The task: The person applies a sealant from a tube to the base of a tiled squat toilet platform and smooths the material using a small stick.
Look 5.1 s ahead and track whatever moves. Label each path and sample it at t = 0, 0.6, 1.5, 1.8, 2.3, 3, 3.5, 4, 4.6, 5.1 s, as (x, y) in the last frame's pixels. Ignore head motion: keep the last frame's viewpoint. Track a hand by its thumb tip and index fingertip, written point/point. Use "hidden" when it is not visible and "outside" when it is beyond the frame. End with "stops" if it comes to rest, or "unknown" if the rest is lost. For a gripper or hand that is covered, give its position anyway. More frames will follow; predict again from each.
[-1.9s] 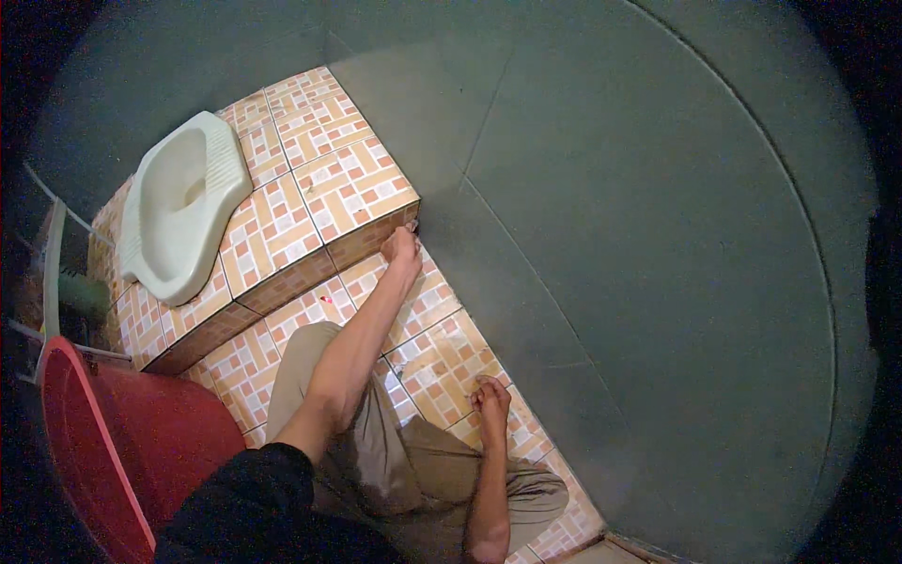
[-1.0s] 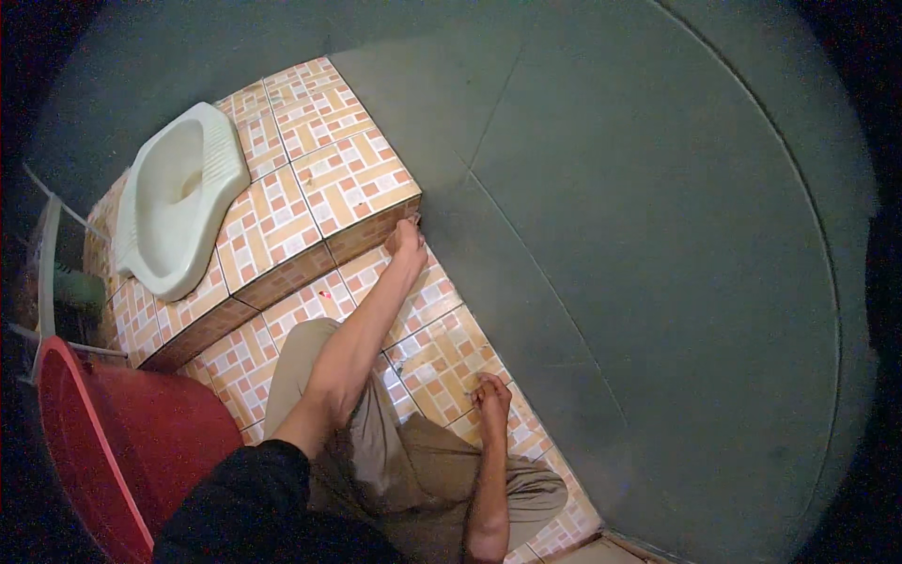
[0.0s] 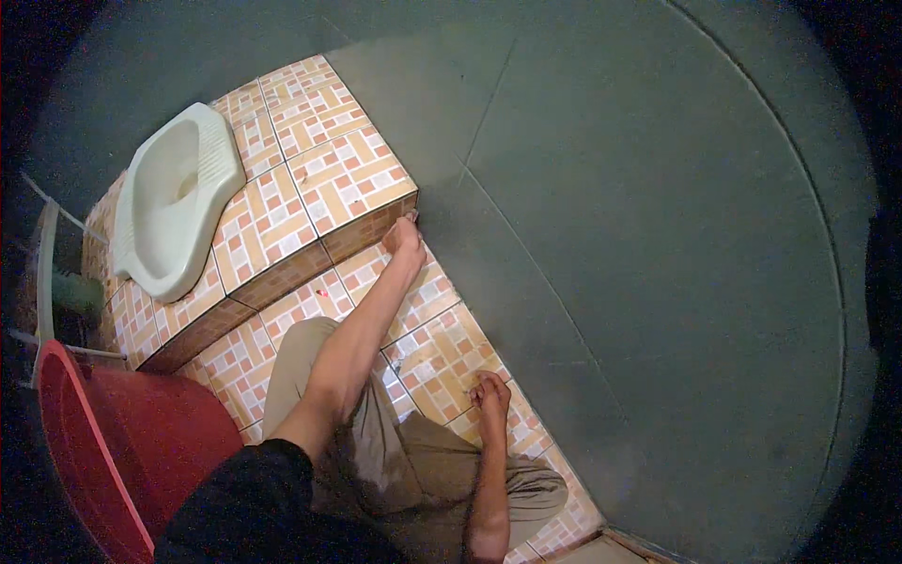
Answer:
small flat stick: (411, 216) (414, 264) (424, 318) (426, 317) (432, 322) (416, 280) (385, 237) (411, 220) (423, 209) (394, 208)
left hand: (409, 213)/(411, 220) (414, 266)/(419, 268) (425, 321)/(435, 318) (424, 318)/(431, 315) (428, 324)/(434, 320) (417, 285)/(422, 283) (410, 248)/(399, 261) (411, 218)/(418, 221) (413, 206)/(419, 209) (398, 209)/(405, 209)
right hand: (484, 376)/(477, 376) (475, 381)/(469, 379) (462, 395)/(460, 384) (463, 393)/(457, 388) (465, 394)/(460, 388) (463, 395)/(457, 388) (461, 398)/(454, 393) (462, 402)/(455, 398) (464, 403)/(456, 401) (452, 399)/(444, 398)

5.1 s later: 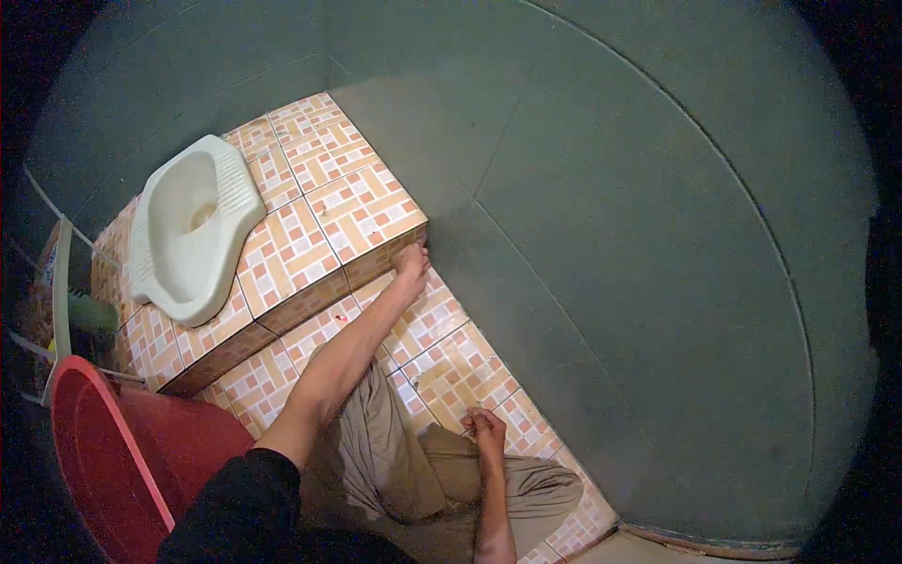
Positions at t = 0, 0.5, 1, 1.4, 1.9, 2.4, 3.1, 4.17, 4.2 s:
small flat stick: (421, 244) (444, 251) (439, 255) (436, 254) (437, 263) (427, 256) (436, 260) (435, 253) (435, 253)
left hand: (425, 245)/(432, 245) (447, 249)/(453, 262) (437, 254)/(443, 256) (435, 253)/(440, 257) stops

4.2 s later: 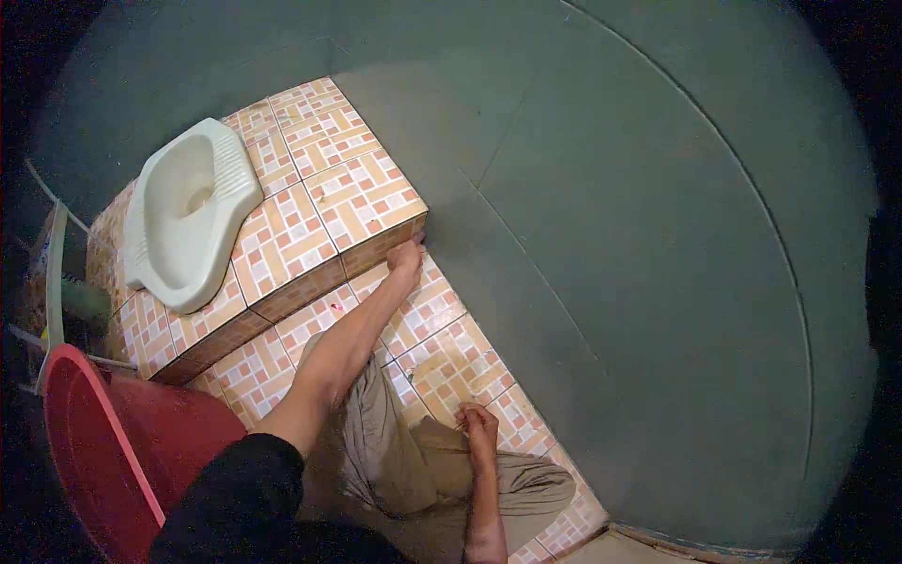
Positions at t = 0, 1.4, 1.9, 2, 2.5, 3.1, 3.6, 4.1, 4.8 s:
small flat stick: (419, 238) (418, 247) (426, 247) (418, 248) (425, 241) (421, 227) (418, 214) (481, 259) (420, 254)
left hand: (416, 240)/(418, 240) (415, 243)/(421, 248) (416, 247)/(421, 245) (412, 246)/(418, 244) (416, 244)/(422, 242) (416, 232)/(422, 230) (417, 225)/(421, 210) (472, 266)/(475, 250) (485, 375)/(486, 369)
right hand: (469, 409)/(462, 408) (470, 409)/(463, 408) (472, 410)/(465, 409) (470, 410)/(463, 408) (470, 409)/(463, 408) (467, 408)/(460, 406) (469, 380)/(466, 373) (478, 271)/(483, 263) (426, 250)/(419, 252)

